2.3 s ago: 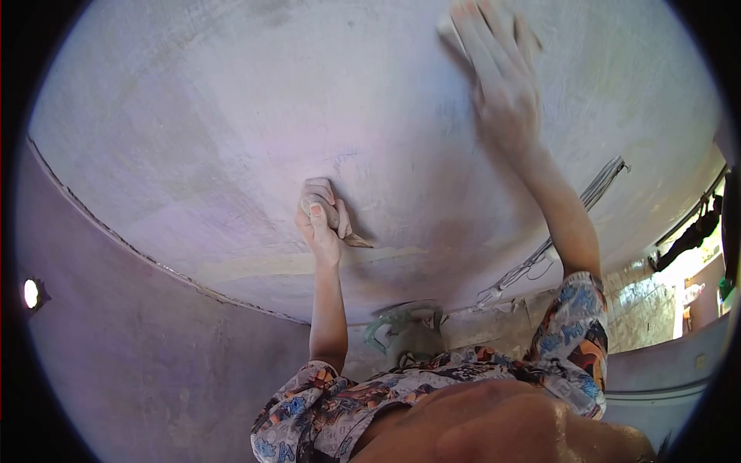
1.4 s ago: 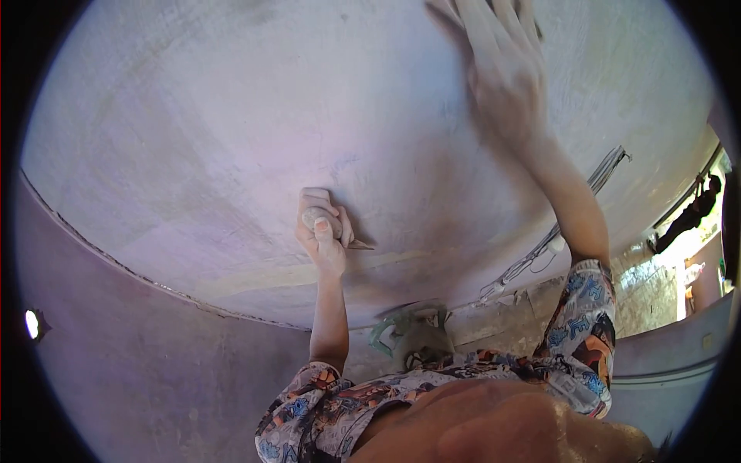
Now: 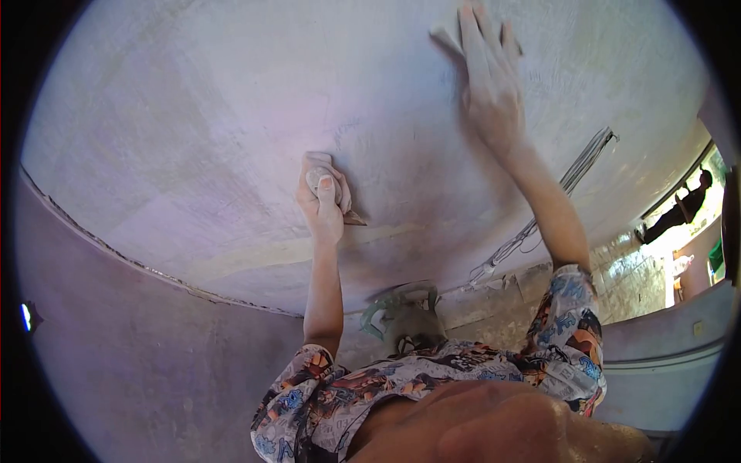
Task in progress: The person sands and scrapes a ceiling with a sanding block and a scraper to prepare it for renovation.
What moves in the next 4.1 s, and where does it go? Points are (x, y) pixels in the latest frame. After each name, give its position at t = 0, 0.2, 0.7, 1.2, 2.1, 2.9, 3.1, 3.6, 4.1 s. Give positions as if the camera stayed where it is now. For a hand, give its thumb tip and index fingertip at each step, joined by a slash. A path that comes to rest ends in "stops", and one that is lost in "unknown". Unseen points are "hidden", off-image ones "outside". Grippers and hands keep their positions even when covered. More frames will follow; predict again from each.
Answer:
metal scraper with wrapped handle: (338, 200) (334, 198) (331, 193) (328, 203) (327, 203) (326, 194) stops
folded sandpaper: (475, 38) outside (404, 112) hidden hidden (461, 2) (458, 10) outside (474, 7)
right hand: (470, 55)/(463, 16) (469, 15)/outside (416, 138)/(390, 128) outside outside (409, 6)/outside (428, 28)/outside (439, 2)/outside (446, 3)/outside

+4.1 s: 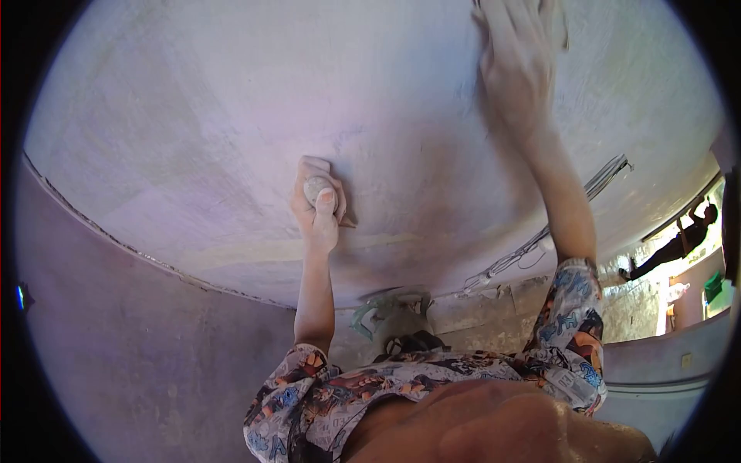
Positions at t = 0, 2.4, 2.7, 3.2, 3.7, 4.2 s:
metal scraper with wrapped handle: (330, 203) (308, 207) (306, 212) (353, 294) (367, 288) (391, 287)
folded sandpaper: (521, 19) hidden (418, 163) (394, 286) (350, 298) (373, 303)
left hand: (322, 190)/(331, 187) (314, 182)/(322, 188) (318, 183)/(320, 185) (359, 294)/(351, 278) (376, 333)/(385, 325) (368, 334)/(372, 327)

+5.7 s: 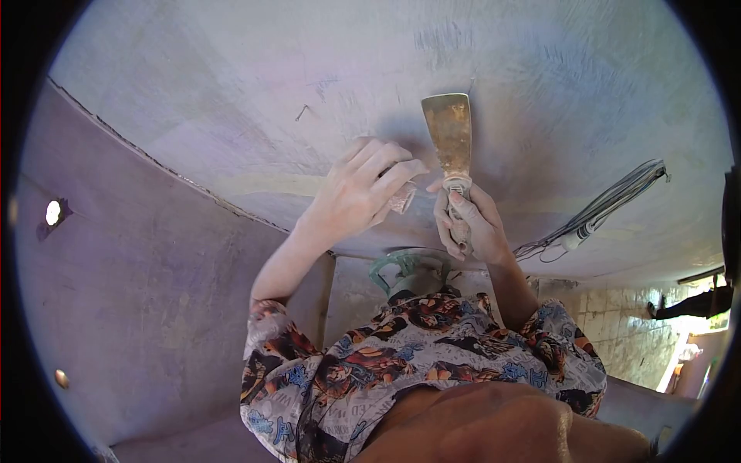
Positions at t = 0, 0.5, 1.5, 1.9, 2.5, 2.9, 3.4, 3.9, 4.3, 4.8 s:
metal scraper with wrapped handle: (456, 174) (433, 163) (429, 161) (422, 157) (413, 157) (412, 157) (409, 163) (410, 165) (406, 157) (412, 173)
folded sandpaper: (394, 192) (439, 188) (436, 174) (427, 175) (419, 174) (417, 173) (414, 178) (415, 180) (412, 173) (417, 185)
left hand: (405, 181)/(416, 165) (447, 166)/(461, 164) (441, 161)/(442, 155) (433, 154)/(431, 148) (427, 157)/(424, 153) (425, 153)/(424, 147) (421, 157)/(420, 151) (422, 160)/(419, 155) (422, 156)/(414, 149) (424, 172)/(419, 166)
right hand: (455, 193)/(432, 187) (434, 179)/(415, 186) (427, 168)/(408, 184) (416, 168)/(400, 183) (409, 167)/(394, 183) (407, 168)/(394, 184) (405, 173)/(393, 189) (405, 175)/(393, 190) (402, 167)/(390, 184) (407, 182)/(400, 201)

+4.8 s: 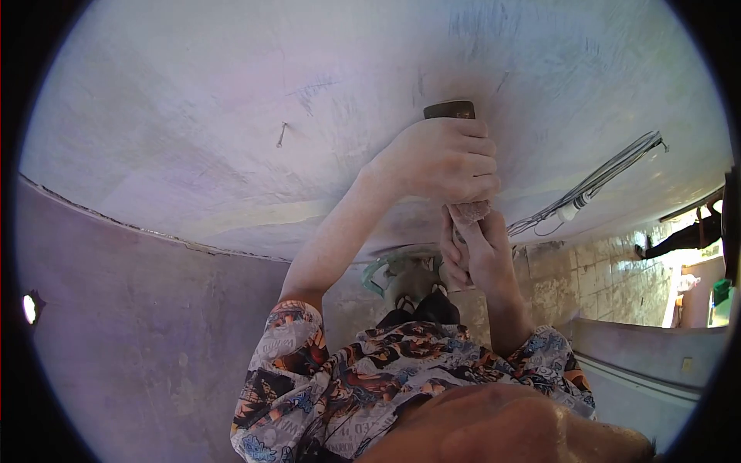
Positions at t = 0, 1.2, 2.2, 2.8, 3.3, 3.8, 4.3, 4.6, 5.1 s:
metal scraper with wrapped handle: (459, 191) (461, 177) (467, 179) (465, 176) (468, 174) (471, 175) stops
folded sandpaper: (468, 205) (474, 196) (478, 200) (477, 198) (480, 197) (483, 197) stops
left hand: (470, 187)/(469, 183) (478, 166)/(474, 160) (485, 172)/(480, 166) (474, 170)/(476, 164) (480, 165)/(479, 159) (484, 167)/(481, 161) (488, 166)/(485, 161) stops
right hand: (457, 204)/(447, 227) (462, 191)/(461, 233) (466, 194)/(465, 235) (465, 196)/(462, 234) (467, 199)/(467, 235) (470, 196)/(469, 234) (471, 196)/(468, 229) stops

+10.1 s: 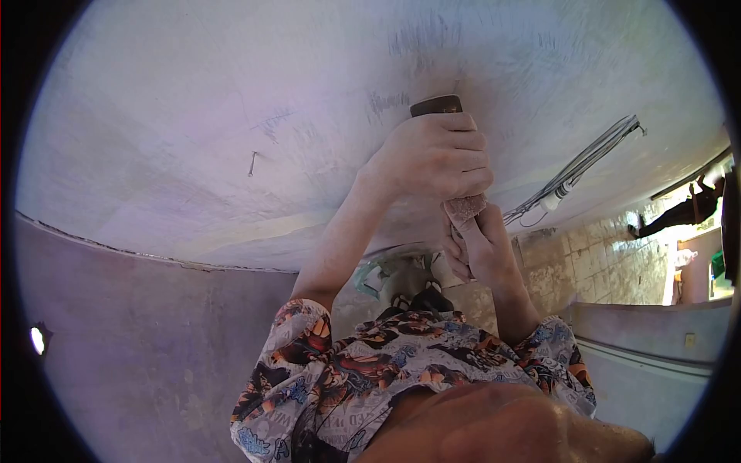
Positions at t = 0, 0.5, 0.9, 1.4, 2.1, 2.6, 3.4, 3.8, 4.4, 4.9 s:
metal scraper with wrapped handle: (452, 184) (455, 183) (461, 175) (464, 176) (460, 182) (462, 181) (467, 199) (457, 203) (532, 200) (544, 216)
folded sandpaper: (463, 203) (467, 201) (473, 194) (477, 193) (472, 200) (473, 199) (460, 204) (405, 228) (498, 203) (512, 216)
left hand: (465, 179)/(466, 175) (467, 181)/(468, 174) (471, 176)/(473, 170) (474, 172)/(475, 166) (474, 175)/(472, 171) (477, 177)/(474, 172) (454, 193)/(463, 191) (431, 241)/(417, 217) (437, 141)/(409, 87) (456, 157)/(429, 98)
right hand: (452, 201)/(452, 236) (457, 198)/(456, 236) (462, 193)/(462, 234) (464, 193)/(464, 230) (460, 200)/(460, 235) (462, 196)/(462, 232) (463, 205)/(454, 218) (438, 240)/(436, 218) (504, 221)/(505, 207) (523, 235)/(517, 219)

